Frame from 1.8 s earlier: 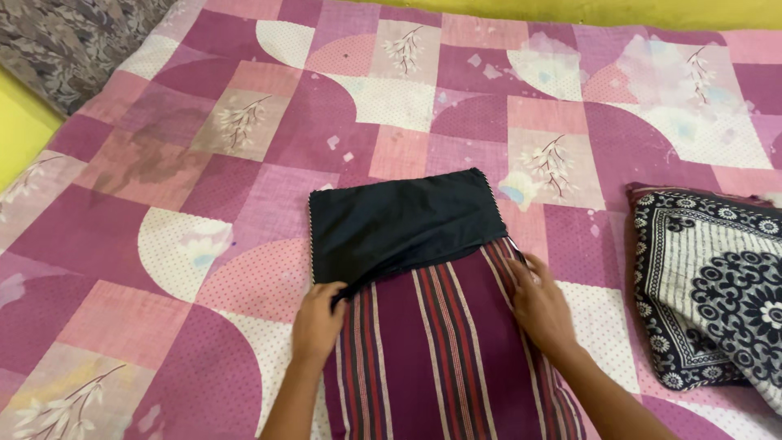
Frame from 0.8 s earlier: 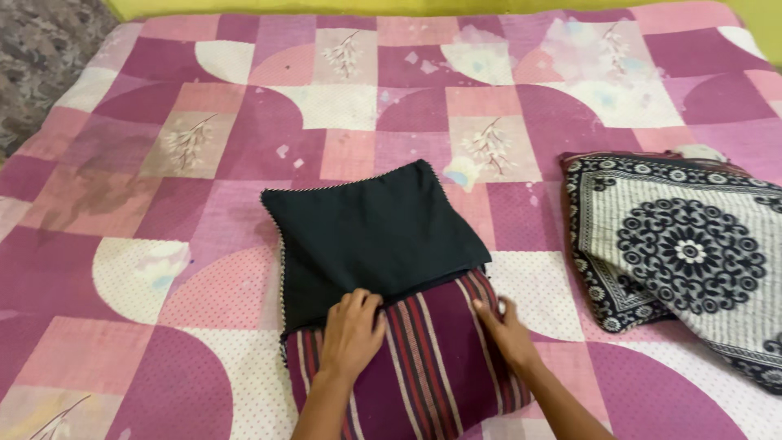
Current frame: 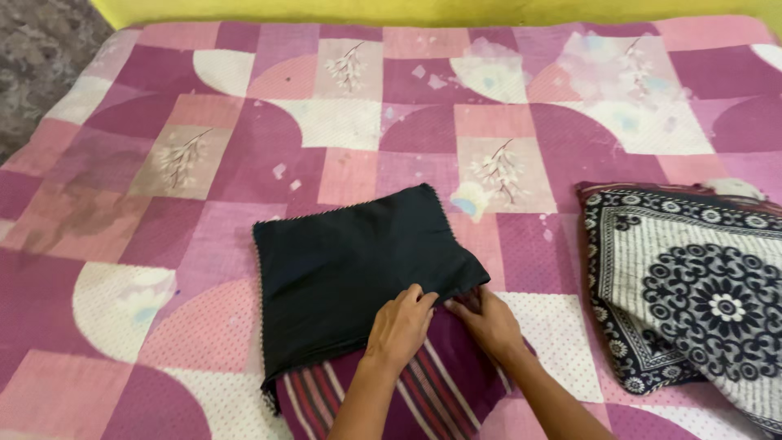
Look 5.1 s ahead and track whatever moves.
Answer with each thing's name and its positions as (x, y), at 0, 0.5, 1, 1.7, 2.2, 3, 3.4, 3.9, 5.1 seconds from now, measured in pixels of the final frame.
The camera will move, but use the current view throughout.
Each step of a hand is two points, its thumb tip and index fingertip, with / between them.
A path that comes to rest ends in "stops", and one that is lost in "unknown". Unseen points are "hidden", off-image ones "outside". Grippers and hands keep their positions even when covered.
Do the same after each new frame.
black and white mandala cushion cover with black back: (363, 279) (356, 266) (366, 263) (343, 247) (349, 255) (354, 277) (340, 278) (339, 264) (344, 240)
purple striped cushion: (403, 373) (410, 378) (409, 369) (399, 330) (404, 350) (374, 371) (354, 373) (397, 342) (378, 318)
left hand: (430, 310)/(433, 295) (321, 354)/(313, 333) (290, 372)/(273, 349) (289, 365)/(278, 345) (296, 368)/(299, 358) (428, 320)/(430, 293) (434, 302)/(438, 286) (384, 320)/(375, 297) (265, 344)/(260, 324)
right hand: (450, 303)/(469, 290) (370, 371)/(395, 322) (329, 421)/(326, 368) (306, 352)/(321, 314) (412, 301)/(390, 284) (437, 349)/(479, 315) (442, 300)/(457, 271) (410, 329)/(435, 293) (339, 364)/(344, 301)

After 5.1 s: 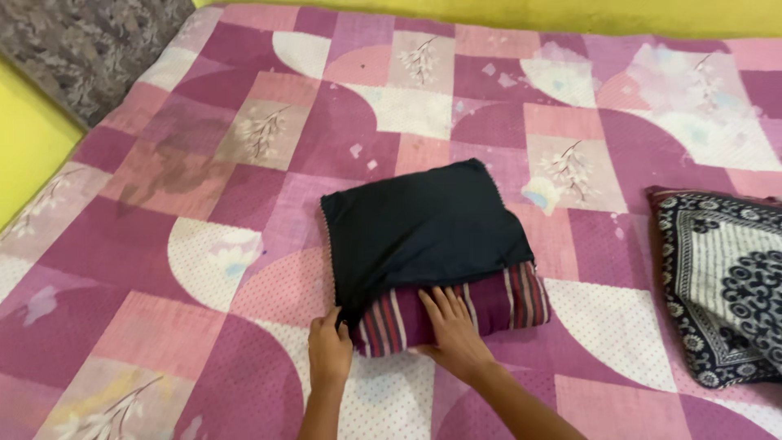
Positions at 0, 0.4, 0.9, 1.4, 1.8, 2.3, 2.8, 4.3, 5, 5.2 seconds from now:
black and white mandala cushion cover with black back: (422, 232) (412, 243) (419, 250) (414, 255) (407, 244) (390, 232) (406, 244) (419, 238) (419, 246) (419, 246)
purple striped cushion: (452, 309) (445, 315) (448, 332) (446, 332) (447, 304) (446, 265) (445, 292) (454, 292) (439, 298) (439, 298)
left hand: (343, 323)/(337, 304) (407, 305)/(404, 299) (435, 344)/(425, 319) (454, 336)/(485, 294) (441, 305)/(458, 270) (432, 282)/(443, 237) (436, 292)/(457, 266) (389, 313)/(429, 302) (413, 362)/(424, 339) (385, 361)/(395, 345)
right hand: (416, 348)/(424, 289) (495, 258)/(521, 250) (512, 297)/(514, 296) (535, 326)/(540, 307) (523, 321)/(515, 294) (455, 310)/(454, 288) (492, 349)/(488, 344) (447, 362)/(434, 357) (531, 353)/(514, 340) (557, 342)/(549, 341)

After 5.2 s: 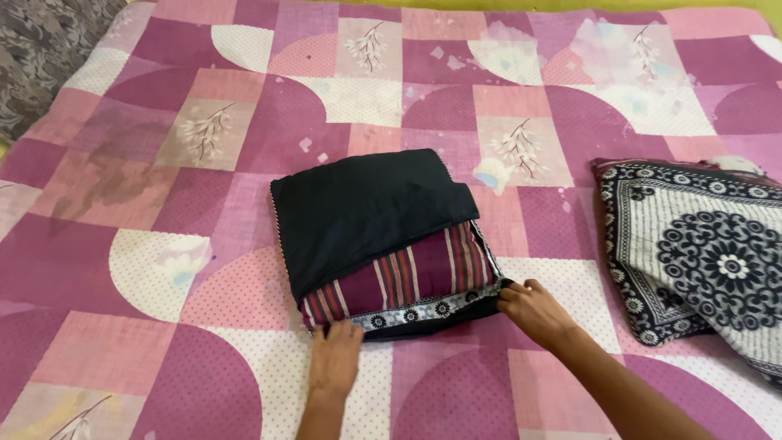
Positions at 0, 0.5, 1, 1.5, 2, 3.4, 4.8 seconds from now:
purple striped cushion: (397, 276) (397, 276) (407, 294) (396, 300) (398, 302) (403, 284) (396, 264)
left hand: (350, 345)/(359, 329) (348, 353)/(332, 340) (426, 271)/(423, 248) (449, 250)/(453, 244) (422, 281)/(430, 265) (300, 346)/(297, 321) (334, 320)/(328, 308)
right hand: (514, 311)/(506, 311) (490, 329)/(489, 316) (448, 289)/(454, 308) (438, 288)/(476, 277) (444, 287)/(490, 289) (381, 312)/(347, 285) (451, 303)/(449, 280)

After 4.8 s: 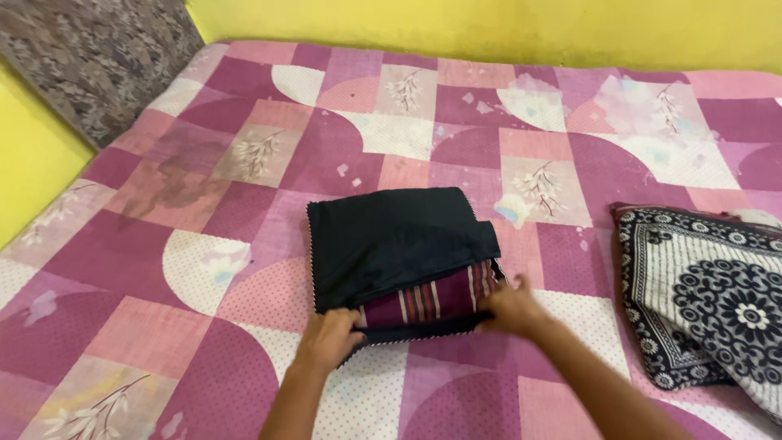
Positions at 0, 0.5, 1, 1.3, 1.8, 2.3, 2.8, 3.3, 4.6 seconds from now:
black and white mandala cushion cover with black back: (401, 254) (401, 262) (404, 259) (404, 262) (411, 264) (409, 262) (406, 265) (407, 230) (439, 321)
purple striped cushion: (422, 299) (422, 299) (422, 299) (422, 299) (422, 299) (422, 299) (422, 299) (476, 190) hidden
left hand: (363, 339)/(358, 327) (365, 314)/(372, 306) (375, 315)/(380, 311) (372, 308)/(373, 305) (396, 308)/(398, 304) (393, 298)/(395, 292) (429, 319)/(413, 296) (412, 297)/(402, 254) (347, 323)/(350, 343)
right hand: (478, 335)/(477, 312) (483, 282)/(470, 269) (491, 291)/(467, 272) (487, 291)/(482, 285) (454, 323)/(458, 309) (476, 286)/(482, 275) (476, 283)/(488, 285) (448, 212)/(459, 219) (541, 330)/(552, 342)

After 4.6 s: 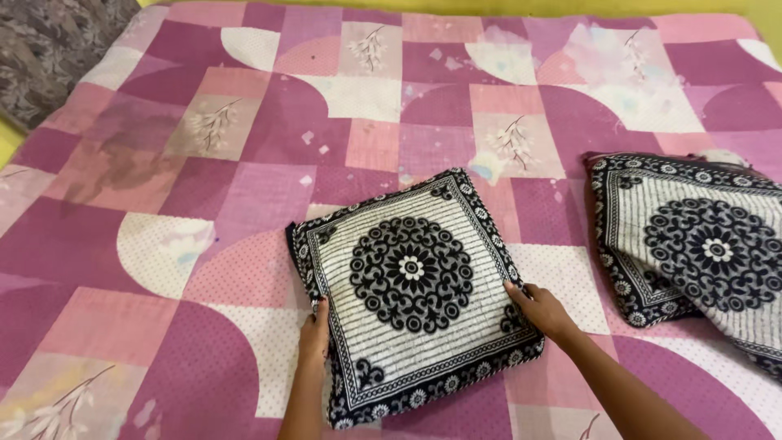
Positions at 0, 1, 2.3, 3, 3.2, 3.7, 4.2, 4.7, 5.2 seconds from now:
left hand: (322, 299)/(328, 318) (310, 316)/(306, 323) (360, 221)/(349, 215) (360, 249)/(341, 246) (422, 273)/(414, 247) (391, 310)/(381, 296) (398, 335)/(373, 305) (310, 373)/(301, 377) (424, 338)/(416, 307)
right hand: (509, 285)/(520, 296) (511, 286)/(526, 290) (458, 200)/(463, 194) (463, 227)/(475, 227) (424, 272)/(427, 248) (444, 274)/(447, 246) (469, 301)/(474, 268) (520, 311)/(529, 313) (442, 349)/(432, 314)

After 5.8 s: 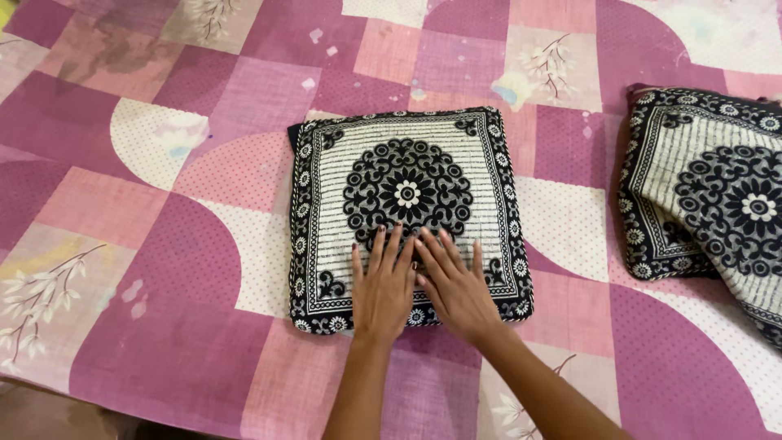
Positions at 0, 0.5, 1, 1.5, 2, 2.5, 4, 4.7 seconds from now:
black and white mandala cushion cover with black back: (407, 214) (407, 214) (407, 214) (407, 214) (407, 214) (407, 214) (390, 132) outside
left hand: (411, 266)/(397, 233) (407, 223)/(394, 197) (362, 185)/(338, 159) (382, 177)/(367, 151) (413, 171)/(401, 141) (370, 202)/(341, 187) (306, 131)/(267, 114) outside
right hand: (426, 274)/(433, 235) (438, 216)/(449, 181) (472, 165)/(487, 149) (450, 172)/(458, 150) (415, 176)/(419, 150) (465, 190)/(491, 169) (475, 109)/(528, 78) outside

